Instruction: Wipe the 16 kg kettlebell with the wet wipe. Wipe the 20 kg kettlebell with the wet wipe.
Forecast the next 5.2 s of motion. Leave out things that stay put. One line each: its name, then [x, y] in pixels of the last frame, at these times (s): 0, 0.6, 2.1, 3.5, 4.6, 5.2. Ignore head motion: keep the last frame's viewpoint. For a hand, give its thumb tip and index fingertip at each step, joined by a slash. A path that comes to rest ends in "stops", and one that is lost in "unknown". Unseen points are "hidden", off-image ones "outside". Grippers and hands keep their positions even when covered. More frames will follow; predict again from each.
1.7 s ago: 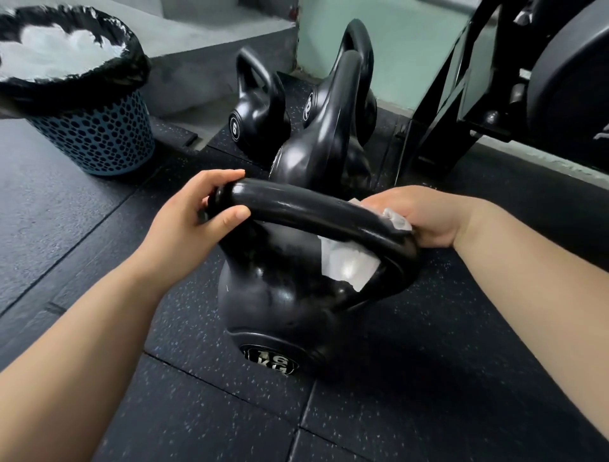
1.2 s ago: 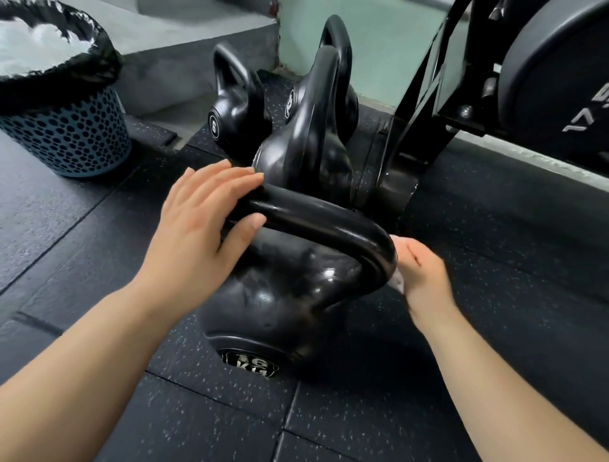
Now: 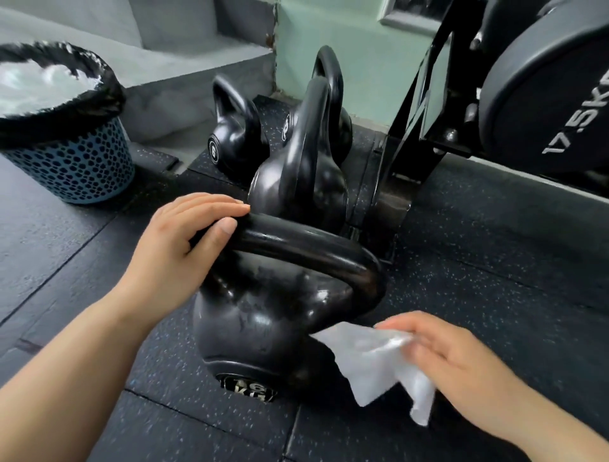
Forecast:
white wet wipe: [379, 364] hidden hidden [339, 0] [301, 77] [284, 108]

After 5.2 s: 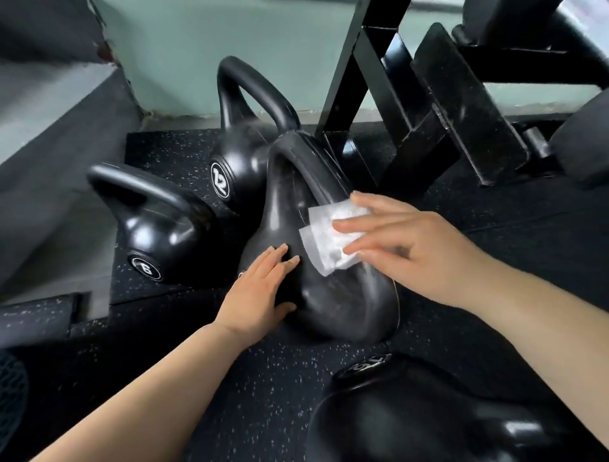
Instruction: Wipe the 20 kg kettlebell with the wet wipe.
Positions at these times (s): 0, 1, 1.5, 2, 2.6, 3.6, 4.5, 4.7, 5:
white wet wipe: [333, 235] [291, 156] [344, 173] [381, 247] [220, 193] [262, 170] [302, 182] [376, 249] [393, 314]
left hand: [294, 305]/[296, 252] [292, 292]/[297, 256] [291, 292]/[295, 250] [285, 275]/[293, 251] [217, 178]/[210, 177] [262, 170]/[269, 171] [314, 198]/[320, 176] [402, 285]/[413, 264] [387, 344]/[395, 336]
right hand: [344, 254]/[329, 257] [302, 157]/[291, 149] [342, 176]/[329, 167] [396, 279]/[386, 279] [333, 159]/[335, 136] [315, 185]/[325, 144] [352, 181]/[323, 192] [397, 178]/[351, 205] [398, 185]/[354, 208]

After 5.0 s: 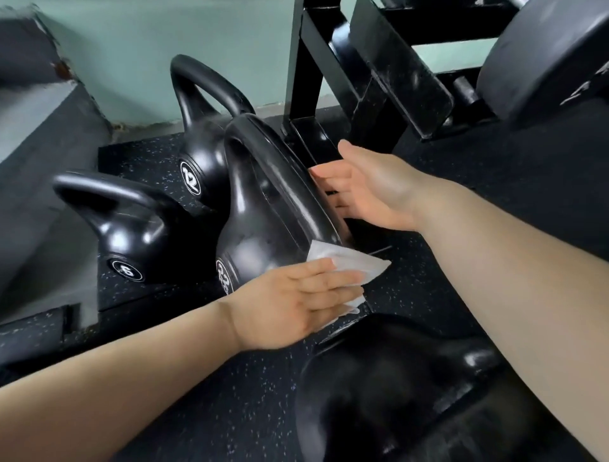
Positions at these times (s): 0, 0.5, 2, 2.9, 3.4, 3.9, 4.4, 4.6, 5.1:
white wet wipe: [346, 270] [296, 202] [252, 160] [272, 188] [303, 257] [309, 262] [268, 204] [244, 156] [257, 175]
left hand: [338, 295]/[354, 291] [313, 229]/[326, 207] [254, 151]/[255, 135] [273, 190]/[281, 165] [309, 257]/[302, 248] [292, 272]/[307, 286] [265, 236]/[274, 239] [250, 181]/[254, 179] [253, 190]/[275, 182]
right hand: [333, 147]/[302, 178] [323, 146]/[306, 149] [283, 171]/[274, 140] [285, 177]/[271, 139] stops

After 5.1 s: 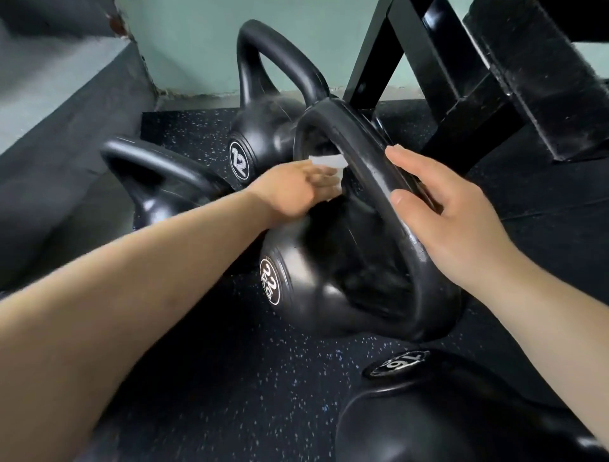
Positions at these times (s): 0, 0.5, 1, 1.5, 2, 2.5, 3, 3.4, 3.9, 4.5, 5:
white wet wipe: [328, 171] [318, 171] [281, 125] [339, 101] [438, 215] [436, 198] [414, 170] [393, 144] [470, 177] [349, 144] [383, 227]
left hand: [324, 189]/[345, 181] [297, 201]/[319, 197] [265, 138]/[280, 101] [316, 96]/[323, 116] [436, 183]/[413, 214] [378, 167]/[369, 120] [372, 165]/[369, 117] [369, 162]/[369, 120] [474, 181]/[458, 101] [340, 111]/[362, 144] [388, 200]/[385, 202]
right hand: [390, 189]/[378, 137] [391, 188]/[382, 137] [387, 191]/[383, 136] [427, 167]/[407, 162] [448, 150]/[433, 138] [423, 197]/[403, 184] [394, 151]/[377, 171] [376, 116]/[368, 156] [458, 126]/[427, 133] [416, 117]/[382, 149] [437, 114]/[398, 125]

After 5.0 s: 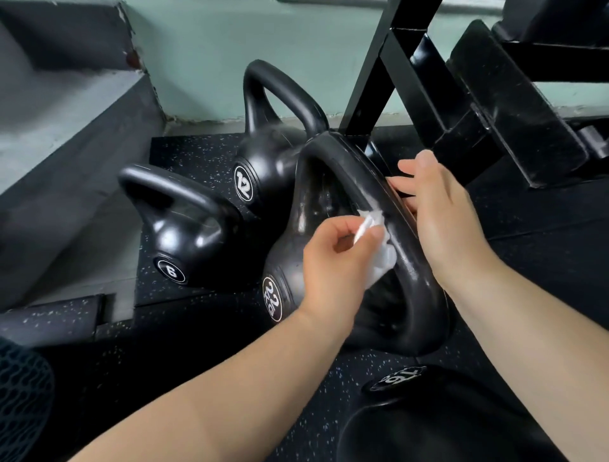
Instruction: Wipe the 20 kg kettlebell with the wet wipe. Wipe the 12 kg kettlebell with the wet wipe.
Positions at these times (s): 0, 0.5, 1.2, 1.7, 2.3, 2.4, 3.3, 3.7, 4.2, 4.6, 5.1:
white wet wipe: [377, 248] [359, 209] [236, 66] hidden hidden hidden hidden [80, 83] [183, 172] [190, 189] [146, 170]
left hand: [381, 224]/[378, 226] [355, 175]/[355, 206] outside unknown
right hand: [419, 151]/[388, 158] [422, 150]/[388, 165] [420, 86]/[343, 132] unknown

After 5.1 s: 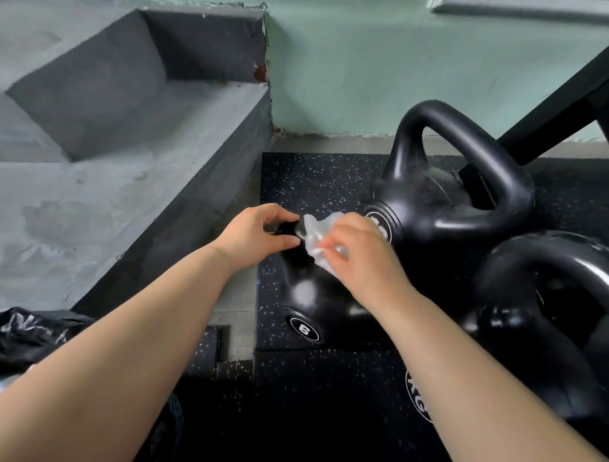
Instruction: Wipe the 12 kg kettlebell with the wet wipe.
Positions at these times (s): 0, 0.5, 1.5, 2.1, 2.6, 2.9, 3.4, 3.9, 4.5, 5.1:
white wet wipe: [322, 239] [297, 231] [366, 253] [354, 246] [316, 226] [400, 273] [339, 248] [289, 239] [342, 263] [360, 263]
left hand: [299, 238]/[302, 219] [295, 236]/[297, 221] [297, 236]/[299, 213] [298, 236]/[300, 212] [297, 237]/[300, 215] [297, 236]/[301, 213] [328, 212]/[332, 216] [269, 222]/[269, 234] [331, 240]/[334, 255] [348, 258]/[348, 259]
right hand: [320, 245]/[323, 248] [296, 222]/[297, 225] [356, 251]/[355, 252] [339, 239]/[341, 242] [297, 215]/[299, 222] [376, 257]/[383, 261] [362, 216]/[356, 213] [362, 243]/[352, 249] [366, 243]/[353, 249] [374, 237]/[362, 258]

